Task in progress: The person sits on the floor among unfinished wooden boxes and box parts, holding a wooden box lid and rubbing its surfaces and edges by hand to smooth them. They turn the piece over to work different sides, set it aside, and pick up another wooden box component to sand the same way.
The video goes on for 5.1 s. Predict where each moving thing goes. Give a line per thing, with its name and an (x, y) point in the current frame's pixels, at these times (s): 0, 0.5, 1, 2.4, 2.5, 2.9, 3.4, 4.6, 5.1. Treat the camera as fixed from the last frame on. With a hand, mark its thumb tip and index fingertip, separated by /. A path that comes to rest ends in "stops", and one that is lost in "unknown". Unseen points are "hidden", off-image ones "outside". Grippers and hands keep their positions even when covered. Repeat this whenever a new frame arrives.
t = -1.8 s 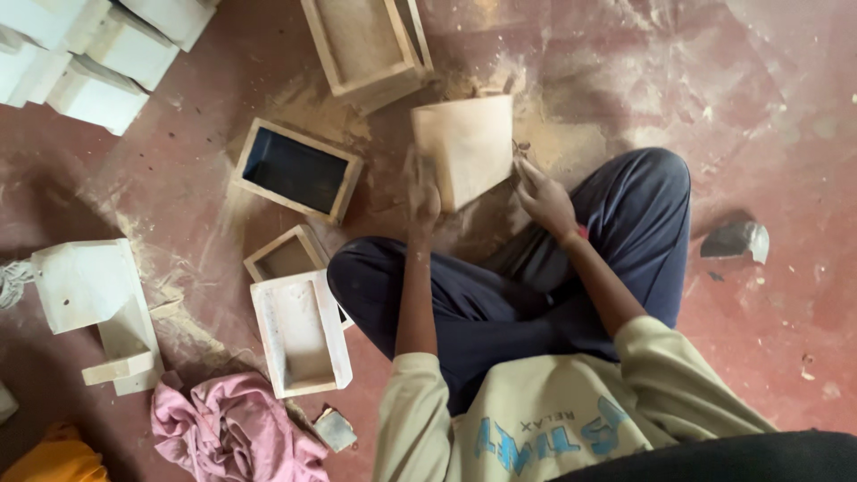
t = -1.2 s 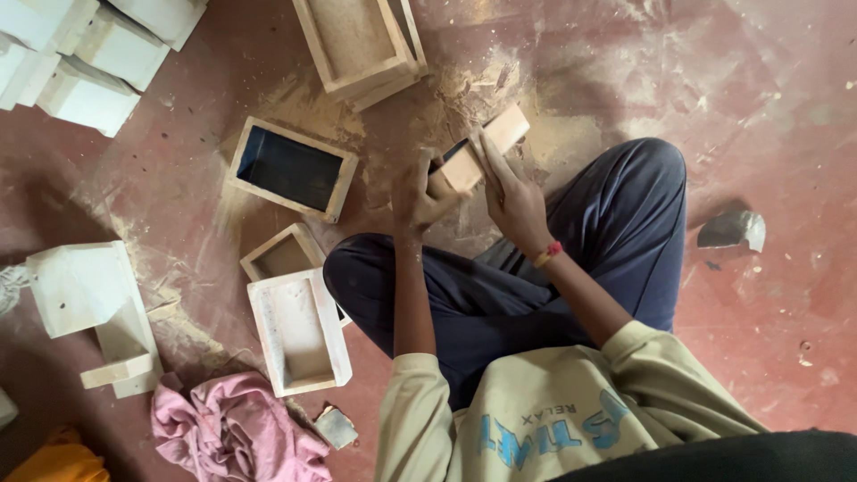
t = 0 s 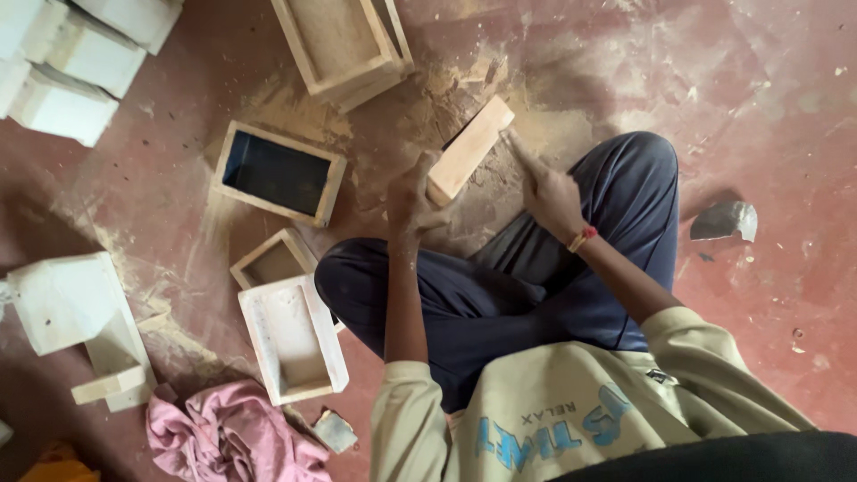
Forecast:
small sanding block: (517, 147) (519, 133) (525, 122) (513, 117) (509, 129) (508, 126) (507, 123) (509, 140) (521, 116)
right hand: (528, 170)/(515, 131) (533, 158)/(515, 117) (536, 151)/(516, 108) (525, 149)/(511, 105) (526, 150)/(507, 114) (526, 151)/(505, 116) (527, 148)/(506, 111) (527, 158)/(510, 130) (534, 141)/(514, 108)

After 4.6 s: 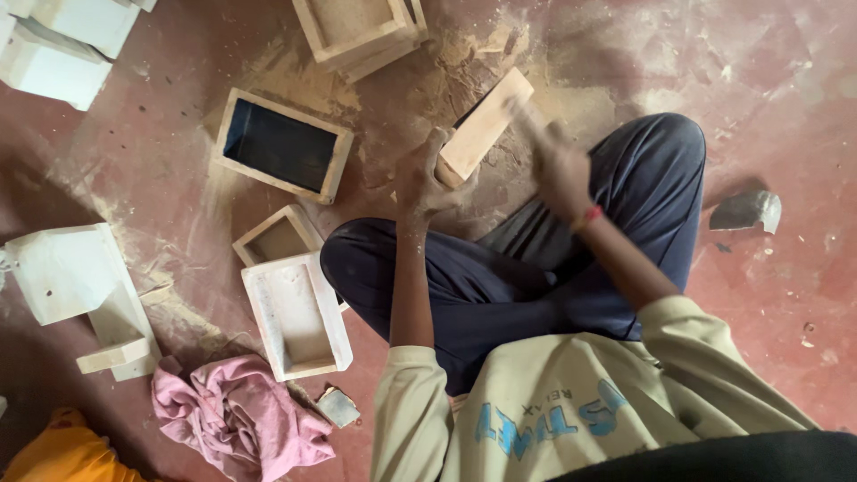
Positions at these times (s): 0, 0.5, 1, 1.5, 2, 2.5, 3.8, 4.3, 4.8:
shallow wooden box lid with black lining: (482, 129) (480, 126) (476, 123) (476, 126) (475, 121) (478, 119) (423, 119) (416, 80) (386, 84)
small sanding block: (524, 116) (537, 91) (548, 106) (532, 97) (527, 100) (539, 143) (550, 123) (473, 45) (460, 115)
left hand: (476, 169)/(452, 132) (474, 167)/(449, 130) (474, 162)/(444, 123) (472, 166)/(445, 128) (471, 161)/(444, 125) (474, 161)/(446, 132) (380, 131)/(355, 105) (402, 134)/(371, 99) (423, 133)/(368, 111)
right hand: (541, 137)/(525, 106) (549, 118)/(530, 82) (555, 110)/(543, 81) (535, 121)/(530, 84) (535, 121)/(529, 87) (534, 149)/(535, 122) (551, 145)/(546, 132) (448, 109)/(494, 36) (459, 146)/(473, 113)

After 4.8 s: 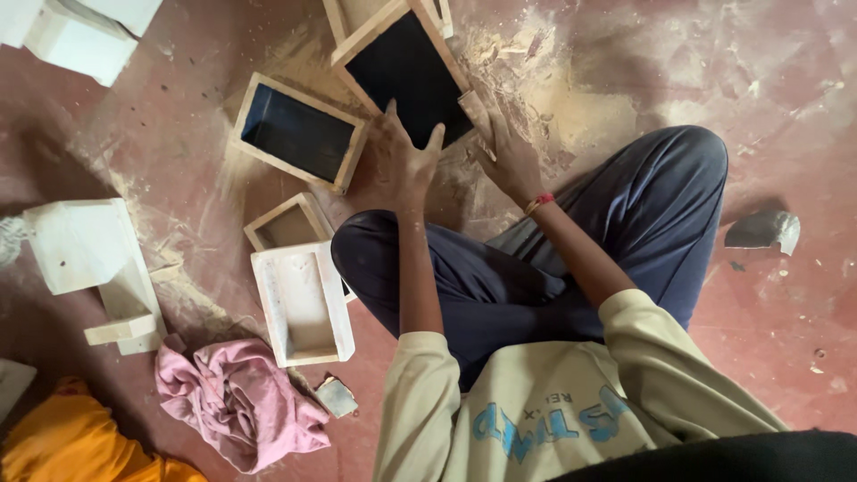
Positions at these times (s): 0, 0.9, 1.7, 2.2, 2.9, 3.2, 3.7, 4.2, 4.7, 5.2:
shallow wooden box lid with black lining: (406, 78) (403, 71) (462, 121) (512, 90) (517, 139) (498, 126) (500, 111) (511, 93) (508, 107) (504, 101)
small sanding block: (477, 114) (546, 130) (551, 120) (637, 56) (567, 99) (528, 134) (525, 119) (500, 128) (506, 143) (502, 137)
left hand: (439, 129)/(385, 103) (451, 104)/(447, 106) (416, 157)/(424, 129) (454, 146)/(408, 89) (516, 162)/(477, 135) (519, 153)/(484, 126) (517, 142)/(484, 128) (524, 132)/(487, 117) (522, 129)/(493, 123) (518, 133)/(486, 128)
right hand: (473, 145)/(490, 112) (536, 142)/(544, 127) (548, 125)/(524, 117) (578, 84)/(592, 58) (570, 133)/(574, 80) (533, 165)/(530, 128) (524, 147)/(523, 110) (518, 150)/(501, 121) (527, 176)/(511, 137) (523, 165)/(512, 129)

